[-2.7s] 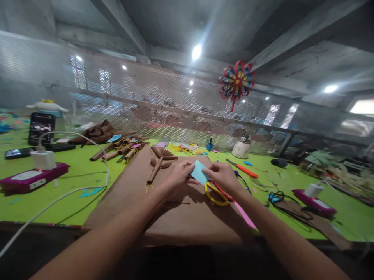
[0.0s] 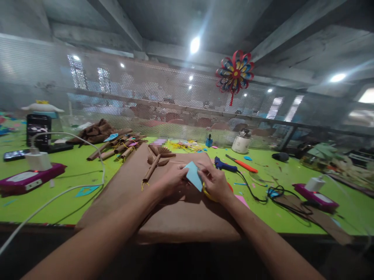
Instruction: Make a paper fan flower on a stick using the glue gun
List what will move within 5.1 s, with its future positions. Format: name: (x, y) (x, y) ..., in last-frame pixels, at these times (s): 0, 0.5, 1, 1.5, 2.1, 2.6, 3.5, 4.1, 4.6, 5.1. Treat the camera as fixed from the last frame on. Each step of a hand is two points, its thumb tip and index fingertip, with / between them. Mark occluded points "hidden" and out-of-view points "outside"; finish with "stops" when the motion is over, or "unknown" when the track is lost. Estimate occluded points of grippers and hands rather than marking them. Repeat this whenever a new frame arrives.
light blue paper square: (193, 176) (193, 179) (194, 180) (194, 184) (193, 185) (194, 186) (191, 171) (196, 169) (198, 172) (198, 172)
light blue paper square: (194, 174) (194, 169) (203, 163) (265, 217) (241, 205) (238, 198) hidden hidden hidden (234, 201)
left hand: (195, 170)/(196, 177) (193, 167)/(194, 168) (197, 180)/(198, 169) (197, 179)/(198, 172) (196, 180)/(198, 173) (196, 181)/(198, 175) (192, 170)/(191, 164) (197, 172)/(192, 169) (197, 166)/(199, 172) (202, 175)/(200, 178)
right hand: (200, 174)/(195, 167) (197, 176)/(196, 164) (210, 165)/(210, 171) (266, 216)/(283, 224) (235, 200)/(243, 204) (235, 199)/(244, 203) (193, 172)/(199, 173) (200, 171)/(199, 168) (201, 172)/(199, 170) (203, 173)/(198, 170)

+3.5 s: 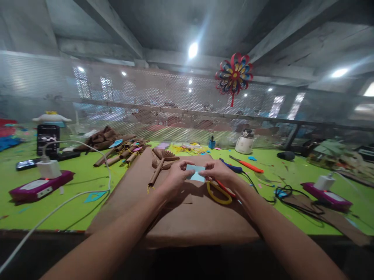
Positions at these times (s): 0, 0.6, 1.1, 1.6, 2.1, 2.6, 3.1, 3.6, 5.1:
light blue paper square: (196, 173) (201, 170) (202, 174) (202, 173) (203, 171) (200, 171) (201, 172) (202, 172) (201, 177)
left hand: (196, 172)/(195, 166) (201, 173)/(196, 170) (201, 168)/(204, 173) (207, 176)/(205, 180) (205, 177)/(205, 176) (204, 176)/(203, 175) (204, 171)/(203, 176) (204, 171)/(203, 176) (201, 174)/(198, 180)
right hand: (198, 173)/(204, 174) (205, 172)/(203, 170) (205, 173)/(203, 172) (208, 174)/(203, 171) (208, 172)/(205, 167) (204, 168)/(205, 173) (203, 168)/(205, 172) (204, 170)/(205, 170) (201, 170)/(203, 173)

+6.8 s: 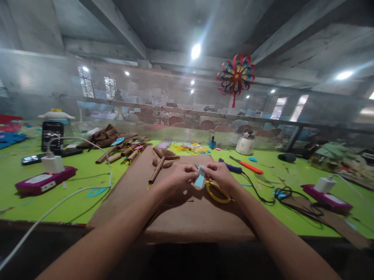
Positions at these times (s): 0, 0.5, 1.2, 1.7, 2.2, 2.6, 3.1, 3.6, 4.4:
light blue paper square: (200, 178) (200, 177) (197, 171) (201, 173) (199, 173) (199, 172) (200, 172) (195, 170) (190, 171)
left hand: (199, 176)/(196, 180) (199, 176)/(197, 180) (198, 168)/(196, 171) (201, 170)/(201, 176) (202, 176)/(205, 174) (201, 172)/(203, 172) (200, 173)/(200, 170) (196, 168)/(200, 166) (191, 170)/(192, 169)
right hand: (201, 168)/(203, 175) (202, 166)/(204, 174) (202, 171)/(199, 170) (200, 171)/(203, 172) (201, 172)/(206, 174) (202, 171)/(202, 166) (202, 174)/(201, 169) (204, 174)/(195, 168) (203, 176)/(198, 168)

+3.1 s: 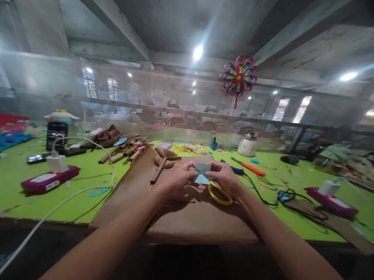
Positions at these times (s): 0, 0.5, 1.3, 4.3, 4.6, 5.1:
light blue paper square: (202, 173) (197, 171) (192, 172) (196, 171) (200, 170) (200, 168)
left hand: (202, 174)/(202, 171) (198, 169)/(202, 167) (193, 171)/(194, 169) (198, 171)/(198, 170) (199, 169)/(196, 170) (200, 169)/(199, 170)
right hand: (204, 175)/(204, 170) (206, 175)/(197, 169) (205, 177)/(200, 169) (205, 177)/(195, 170) (206, 176)/(200, 174) (203, 175)/(201, 175)

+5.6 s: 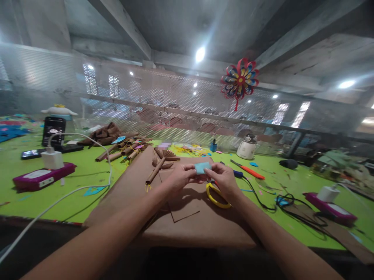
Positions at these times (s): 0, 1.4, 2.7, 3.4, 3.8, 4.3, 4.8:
light blue paper square: (203, 168) (200, 169) (201, 170) (201, 170) (197, 169) (203, 177) (203, 175)
left hand: (202, 171)/(206, 172) (202, 172)/(202, 175) (203, 174)/(202, 178) (203, 176)/(203, 178) (200, 174)/(199, 176) (205, 183)/(205, 185) (204, 178)/(203, 182)
right hand: (205, 170)/(208, 174) (201, 172)/(205, 178) (201, 173)/(204, 178) (200, 175)/(202, 179) (204, 172)/(208, 176) stops

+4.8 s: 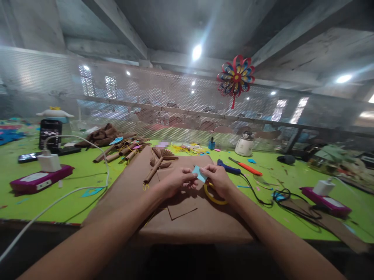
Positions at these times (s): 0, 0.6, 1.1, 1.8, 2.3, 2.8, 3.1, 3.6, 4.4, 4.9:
left hand: (200, 176)/(199, 180) (198, 178)/(199, 179) (201, 179)/(201, 181) (199, 175)/(200, 178) (197, 174)/(198, 176) (200, 177)/(202, 180) (196, 171)/(200, 177) (196, 169)/(199, 177) (201, 176)/(202, 181) (201, 175)/(202, 181)
right hand: (199, 169)/(203, 175) (203, 183)/(199, 180) (202, 175)/(201, 177) (202, 177)/(203, 176) (202, 180)/(202, 177) (201, 173)/(202, 177) (202, 178)/(202, 176) (204, 179)/(204, 178) (200, 173)/(202, 176) (198, 173)/(203, 176)

